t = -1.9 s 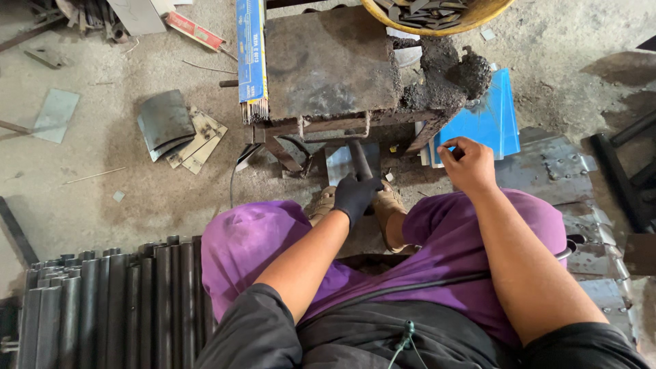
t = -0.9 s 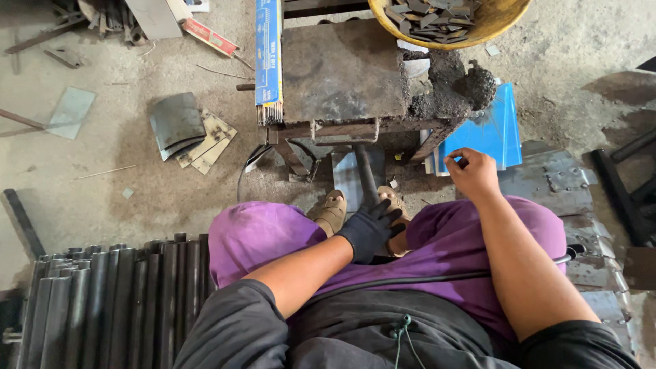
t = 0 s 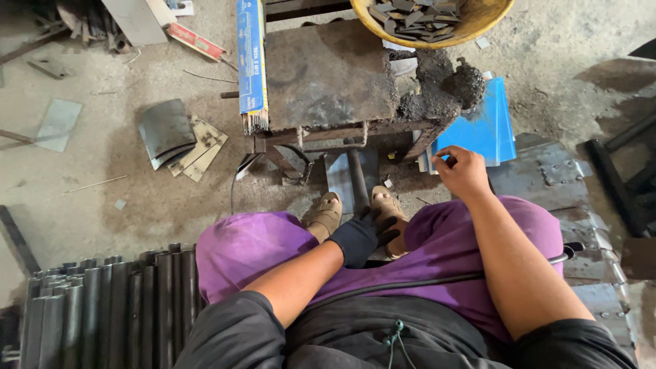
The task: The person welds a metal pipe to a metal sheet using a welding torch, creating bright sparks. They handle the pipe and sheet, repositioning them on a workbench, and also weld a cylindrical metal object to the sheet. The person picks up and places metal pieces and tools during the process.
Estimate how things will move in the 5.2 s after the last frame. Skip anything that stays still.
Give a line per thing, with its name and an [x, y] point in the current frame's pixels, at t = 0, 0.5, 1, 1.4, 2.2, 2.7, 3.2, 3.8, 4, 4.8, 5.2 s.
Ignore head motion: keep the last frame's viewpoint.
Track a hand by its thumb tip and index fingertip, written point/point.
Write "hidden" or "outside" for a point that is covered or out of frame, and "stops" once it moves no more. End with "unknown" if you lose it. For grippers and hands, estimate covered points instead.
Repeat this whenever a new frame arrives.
metal pipe with square sheet base: [357, 179] [354, 181] [351, 176] [353, 186] [351, 169] [346, 169] [352, 169] [354, 165] [352, 173] [358, 183] [358, 183]
left hand: [373, 257]/[398, 233] [373, 258]/[395, 223] [379, 244]/[385, 198] [308, 185]/[274, 154] [358, 218]/[373, 207] [368, 209]/[372, 207] [351, 220]/[364, 198] [372, 218]/[372, 170] [369, 250]/[391, 217] [331, 180]/[308, 150] [302, 156]/[266, 143]
right hand: [435, 159]/[438, 155] [434, 160]/[437, 156] [436, 161]/[440, 158] [438, 162]/[443, 160] [442, 161]/[446, 158] [444, 161]/[449, 159] [434, 159]/[437, 154] [438, 159]/[441, 156] [441, 160]/[445, 156] [453, 162]/[457, 159] [462, 146]/[464, 144]

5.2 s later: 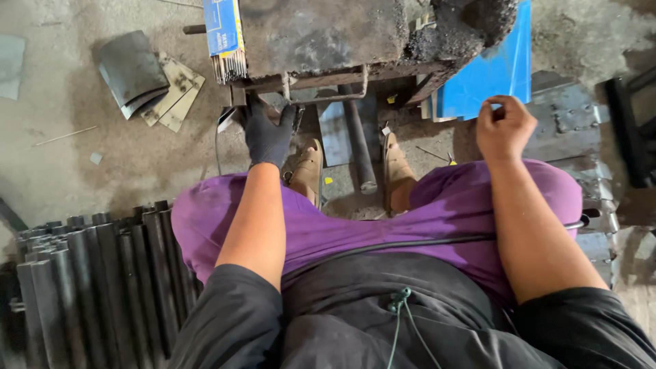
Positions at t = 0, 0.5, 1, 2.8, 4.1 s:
metal pipe with square sheet base: [357, 138] [357, 138] [367, 134] [426, 171] [367, 8]
left hand: [294, 107]/[250, 90] [296, 113]/[252, 94] [372, 180]/[377, 166] unknown
right hand: [489, 103]/[490, 101] [497, 103]/[497, 101] [519, 106]/[521, 107] [612, 125]/[608, 125] [524, 78]/[522, 72]

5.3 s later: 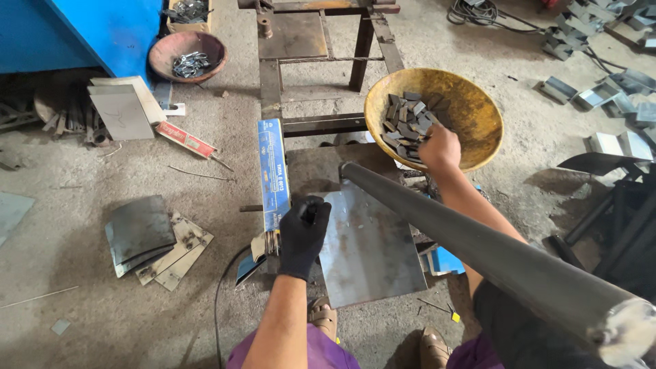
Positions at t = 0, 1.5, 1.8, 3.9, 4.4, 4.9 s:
small flat metal piece: hidden [377, 294] [364, 290] hidden hidden hidden
welding electrode holder with cable: hidden hidden [651, 331] hidden hidden [556, 278]
left hand: [328, 207]/[323, 205] [380, 303]/[380, 297] [366, 302]/[366, 301] unknown
right hand: [427, 144]/[428, 134] [569, 347]/[555, 360] [641, 326]/[638, 313] [520, 293]/[538, 270] [534, 309]/[550, 279] [531, 308]/[554, 269]

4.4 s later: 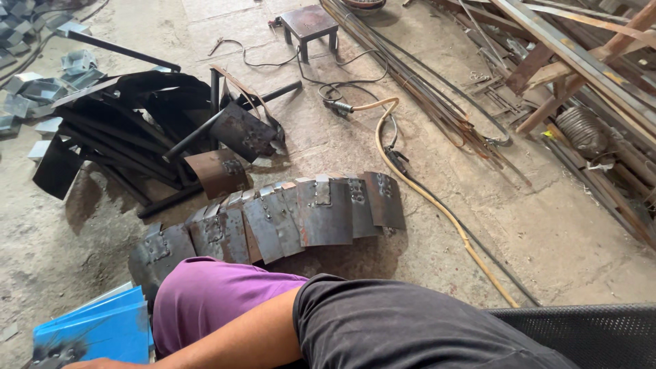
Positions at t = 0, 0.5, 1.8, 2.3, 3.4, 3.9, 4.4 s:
right hand: outside/[45, 361] outside outside outside outside outside outside

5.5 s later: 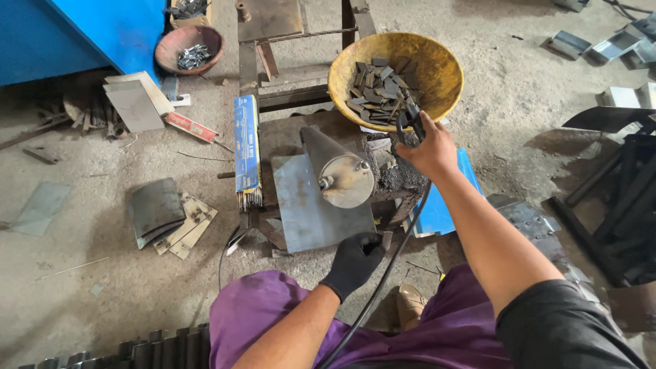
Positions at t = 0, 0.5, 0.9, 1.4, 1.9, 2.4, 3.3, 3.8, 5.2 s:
small flat metal piece: [386, 240] [375, 231] [377, 237] [372, 236] hidden hidden [298, 146] [297, 146] [309, 148]
welding electrode holder with cable: [412, 121] [437, 166] [425, 182] [439, 187] [405, 176] [381, 170] hidden hidden [378, 180]
left hand: [383, 249]/[384, 243] [372, 239]/[374, 236] [377, 241]/[375, 243] [370, 245]/[370, 242] [319, 173]/[314, 173] [306, 154]/[305, 157] [309, 154]/[304, 154] [309, 155]/[305, 157] [311, 154]/[303, 152]
right hand: [399, 149]/[426, 111] [416, 190]/[447, 152] [411, 210]/[436, 171] [427, 213]/[451, 178] [409, 180]/[408, 164] [384, 173]/[379, 161] [384, 169]/[372, 168] [383, 173]/[376, 165] [375, 181]/[379, 171]

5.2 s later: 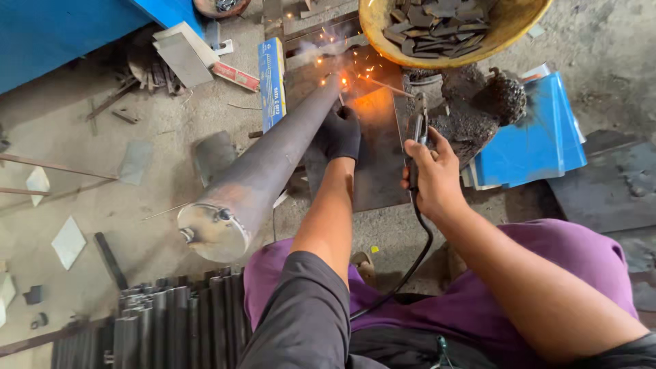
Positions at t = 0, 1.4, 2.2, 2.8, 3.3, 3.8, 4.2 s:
metal pipe with square sheet base: [297, 133] [297, 133] [297, 133] [297, 133] [297, 133] [297, 133] [315, 147]
small flat metal piece: [341, 100] hidden [343, 99] [327, 96] [327, 96] hidden hidden
welding electrode holder with cable: [416, 141] [404, 151] [429, 130] [437, 107] [432, 116] [427, 125] [416, 125]
left hand: [345, 106]/[336, 104] [355, 115]/[350, 117] [345, 105]/[334, 106] [338, 106]/[306, 94] [338, 109]/[307, 97] [324, 108]/[304, 101] [298, 118]/[308, 91]
right hand: [409, 146]/[421, 126] [402, 148]/[403, 133] [420, 135]/[434, 118] [437, 125]/[434, 115] [433, 126]/[426, 118] [419, 135]/[435, 111] [395, 152]/[427, 111]

